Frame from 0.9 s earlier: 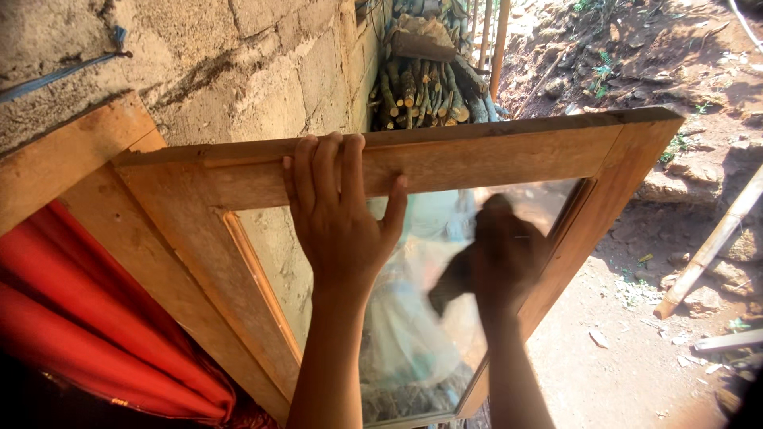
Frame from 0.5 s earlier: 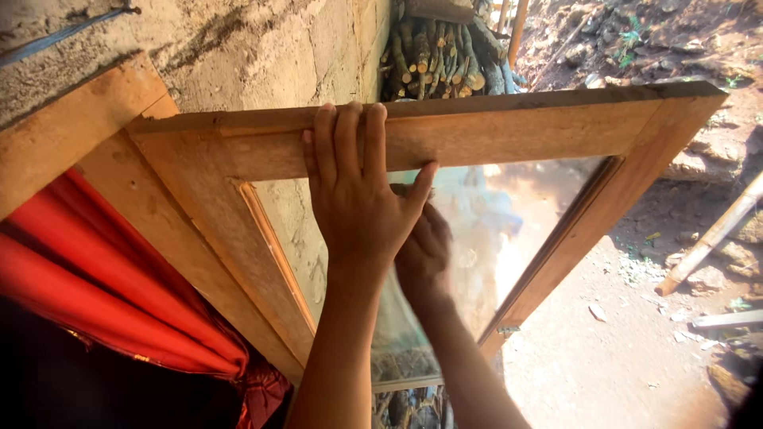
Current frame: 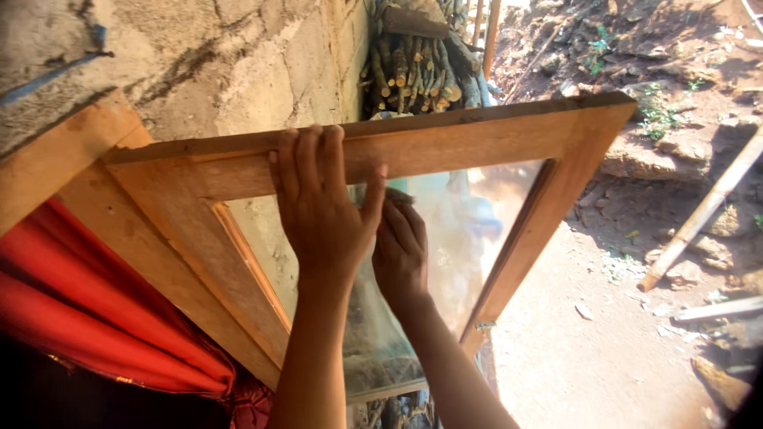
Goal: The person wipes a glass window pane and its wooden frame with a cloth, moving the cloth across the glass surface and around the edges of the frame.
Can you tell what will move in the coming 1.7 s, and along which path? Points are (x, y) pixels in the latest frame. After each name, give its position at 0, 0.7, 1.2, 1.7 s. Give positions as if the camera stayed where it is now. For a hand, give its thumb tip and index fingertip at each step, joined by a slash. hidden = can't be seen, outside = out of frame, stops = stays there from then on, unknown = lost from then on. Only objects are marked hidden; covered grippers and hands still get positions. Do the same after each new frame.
dark wiping cloth: (397, 200) (487, 211) (440, 248) (400, 252)
right hand: (407, 213)/(402, 204) (489, 190)/(489, 177) (439, 252)/(438, 246) (388, 264)/(373, 254)

